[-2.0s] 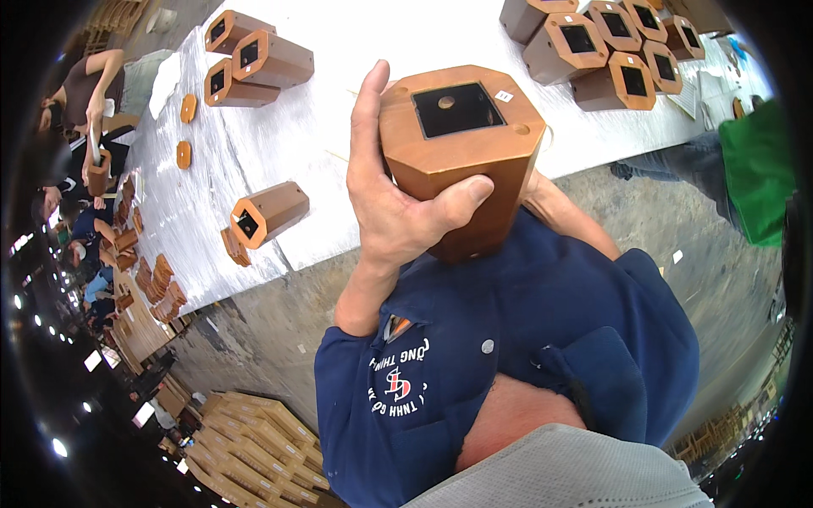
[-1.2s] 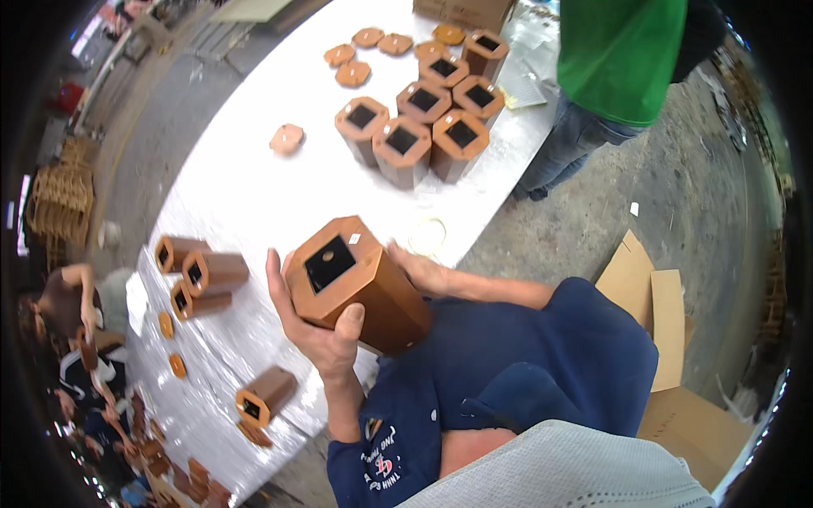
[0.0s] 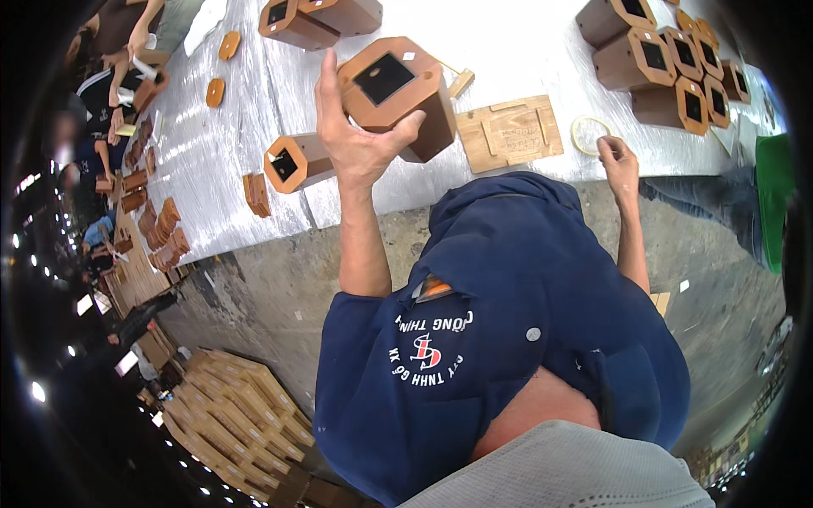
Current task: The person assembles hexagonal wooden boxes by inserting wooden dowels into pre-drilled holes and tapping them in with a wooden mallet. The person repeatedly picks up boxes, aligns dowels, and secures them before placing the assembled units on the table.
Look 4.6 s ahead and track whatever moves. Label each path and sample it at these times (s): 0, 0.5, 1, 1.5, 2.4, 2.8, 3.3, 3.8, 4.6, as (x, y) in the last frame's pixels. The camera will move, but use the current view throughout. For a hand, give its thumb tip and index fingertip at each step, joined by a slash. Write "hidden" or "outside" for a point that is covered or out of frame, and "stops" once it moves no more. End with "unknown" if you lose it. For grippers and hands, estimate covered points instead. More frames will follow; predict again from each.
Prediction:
brown octagonal wooden box: (398, 97) (423, 81) (373, 99) (359, 136) (356, 161) stops
roll of masking tape: (591, 136) (592, 136) (600, 127) (555, 112) (533, 106) (530, 75) (509, 83) (510, 86) (558, 73)
left hand: (422, 113)/(336, 55) (438, 91)/(336, 12) (381, 107)/(300, 79) (362, 149)/(306, 138) (512, 143)/(492, 84) (481, 87)/(476, 44) (458, 67)/(467, 42) (471, 56)/(468, 42) (538, 100)/(531, 82)
right hand: (599, 141)/(600, 140) (602, 136)/(620, 131) (596, 114)/(602, 106) (568, 87)/(573, 72) (546, 57)/(546, 41) (584, 66)/(551, 42) (551, 79)/(520, 65) (532, 118)/(522, 95) (533, 114)/(530, 89)

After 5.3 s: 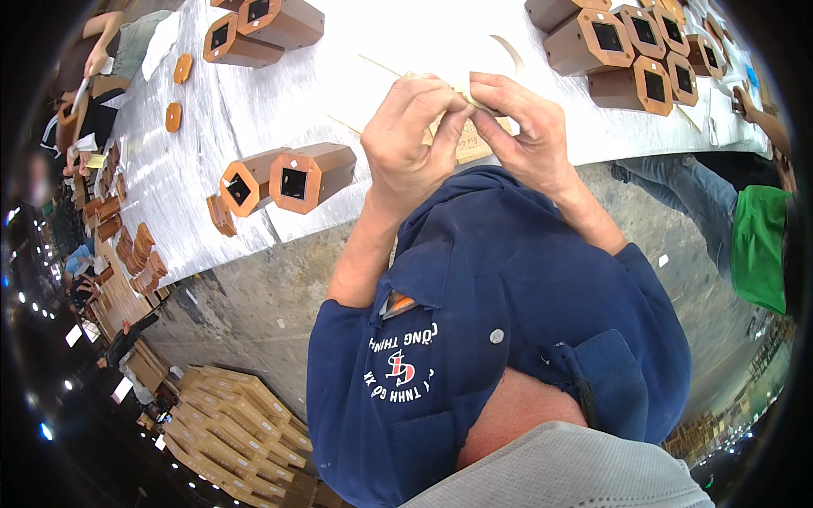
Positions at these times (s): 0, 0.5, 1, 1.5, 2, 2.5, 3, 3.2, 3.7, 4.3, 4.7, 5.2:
brown octagonal wooden box: (311, 177) (311, 177) (311, 177) (311, 177) (311, 177) (311, 177) (311, 176) (305, 161) (289, 162) (332, 160) (333, 168) (333, 170)
roll of masking tape: (489, 72) (492, 87) (437, 147) (408, 186) (386, 218) (424, 83) hidden hidden hidden hidden hidden hidden
small piece of masking tape: hidden hidden hidden hidden hidden hidden hidden hidden hidden (271, 153) (275, 162) (281, 173)
left hand: (465, 104)/(457, 93) (452, 104)/(450, 102) (421, 156)/(420, 155) (399, 216)/(390, 213) (371, 223)/(364, 225) (353, 219)/(337, 221) (345, 190)/(279, 194) (333, 178)/(262, 191) (323, 209)/(193, 208) (249, 165)/(247, 159) (267, 141)/(259, 141) (277, 147)/(256, 135)
right hand: (472, 115)/(464, 90) (471, 126)/(466, 102) (448, 160)/(430, 141) (412, 212)/(404, 204) (394, 216)/(388, 210) (414, 63)/(412, 51) (349, 182)/(284, 143) (343, 177)/(302, 134) (350, 201)/(298, 87) (376, 202)/(330, 76) (369, 209)/(317, 89) (376, 214)/(316, 96)

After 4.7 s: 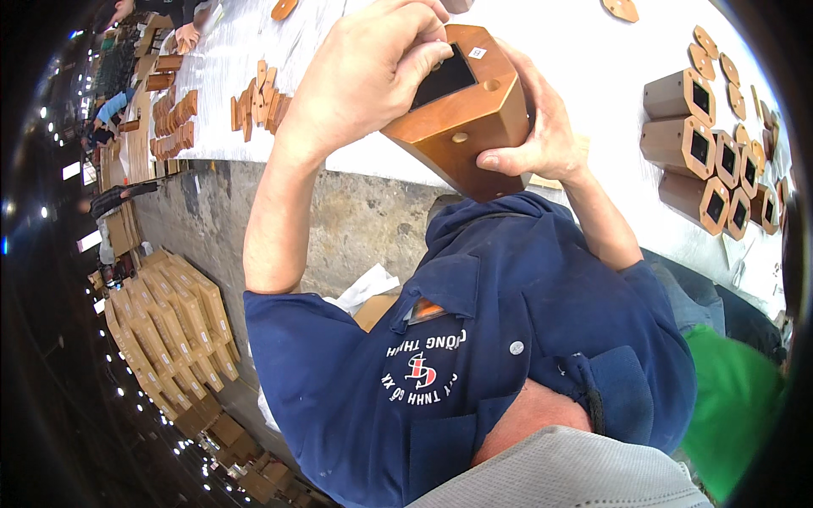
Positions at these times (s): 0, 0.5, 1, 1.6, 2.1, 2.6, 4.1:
brown octagonal wooden box: (462, 112) (461, 113) (450, 128) (450, 135) (393, 95) stops
brown octagonal wooden box: (677, 146) (677, 146) (677, 146) (677, 146) (677, 146) (677, 146) (565, 152)
small piece of masking tape: (409, 69) (387, 76) (368, 84) stops
left hand: (438, 49)/(432, 45) (428, 63)/(417, 42) (388, 31)/(396, 32) (462, 167)/(427, 98) (410, 101)/(370, 71) (482, 143)/(480, 115) (507, 178)/(515, 144)
right hand: (476, 162)/(484, 44) (481, 170)/(481, 48) (491, 185)/(467, 61) (479, 157)/(469, 97) (553, 160)/(546, 123) (615, 186)/(633, 162) (577, 191)/(585, 168)

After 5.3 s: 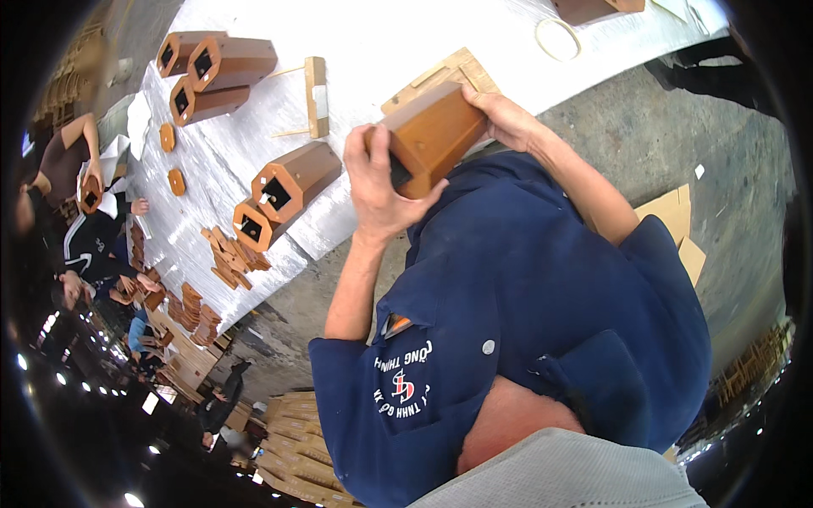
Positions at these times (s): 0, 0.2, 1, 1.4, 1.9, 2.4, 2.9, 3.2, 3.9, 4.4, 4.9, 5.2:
brown octagonal wooden box: (427, 137) (419, 118) (453, 88) (451, 98) (443, 42) outside hidden hidden outside outside outside outside
wooden block with two dowels: (316, 97) (316, 97) (316, 97) (316, 97) (316, 97) (316, 97) (351, 60) (316, 98) (214, 178) (89, 287) hidden hidden
left hand: (444, 180)/(386, 123) (445, 150)/(410, 89) (483, 121)/(468, 59) (474, 127)/(465, 70) (394, 57)/(363, 24) (356, 44)/(332, 38) (356, 84)/(326, 73) (341, 104)/(292, 91) (232, 193)/(216, 152) (129, 361)/(83, 244) unknown
right hand: (462, 87)/(455, 93) (483, 101)/(488, 73) (479, 120)/(478, 79) (480, 118)/(478, 78) (484, 115)/(477, 73) outside unknown

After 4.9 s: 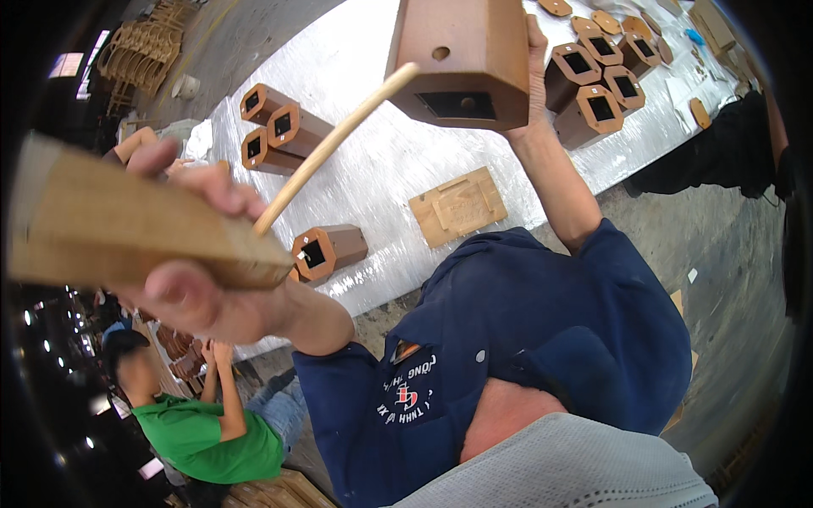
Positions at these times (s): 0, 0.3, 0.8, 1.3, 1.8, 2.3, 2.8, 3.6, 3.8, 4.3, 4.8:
brown octagonal wooden box: (460, 61) (461, 46) (446, 69) (459, 103) (413, 129) (469, 89) (453, 86) (455, 82) (477, 42) stops
wooden block with two dowels: (146, 229) (187, 133) (327, 116) (370, 197) (328, 147) (196, 203) (266, 177) (242, 312) (335, 244) (390, 232) (391, 232)
left hand: (144, 290)/(117, 168) (231, 178)/(156, 106) (373, 167)/(293, 110) (435, 221)/(340, 208) (337, 151)/(314, 105) (187, 214)/(166, 188) (354, 226)/(233, 193) (279, 305)/(224, 300) (328, 247)/(307, 234) (386, 224)/(381, 222) (391, 224)/(382, 223)
right hand: (525, 22)/(454, 11) (528, 45)/(458, 20) (508, 102)/(441, 35) (493, 171)/(452, 69) (495, 92)/(428, 52) (522, 40)/(447, 29) (533, 68)/(466, 23) (508, 74)/(453, 26) (507, 17)/(434, 14) (525, 17)/(450, 11) (529, 21)/(458, 16)

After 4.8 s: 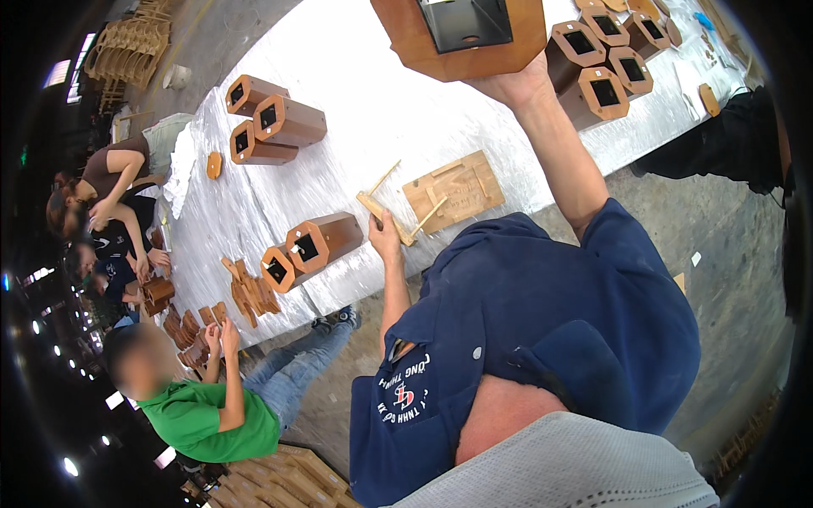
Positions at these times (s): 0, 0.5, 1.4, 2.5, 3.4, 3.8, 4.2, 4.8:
brown octagonal wooden box: (461, 28) (448, 24) (383, 30) (292, 70) hidden hidden hidden hidden
brown octagonal wooden box: (509, 36) (509, 36) (509, 36) (498, 38) (441, 196) (435, 203) (440, 201) (436, 195)
wooden block with two dowels: (386, 218) (385, 221) (389, 222) (359, 185) (345, 175) stops
left hand: (385, 210)/(377, 208) (386, 211)/(380, 212) (395, 216)/(382, 217) (355, 182)/(355, 183) (443, 213)/(429, 197) (448, 213)/(434, 195) (448, 214)/(435, 193) (449, 228)/(412, 174)
right hand: outside outside/(422, 5) (402, 5)/(367, 23) (491, 42)/(504, 23) (477, 201)/(462, 183) (478, 210)/(461, 193) (474, 204)/(462, 184) (475, 161)/(469, 156)

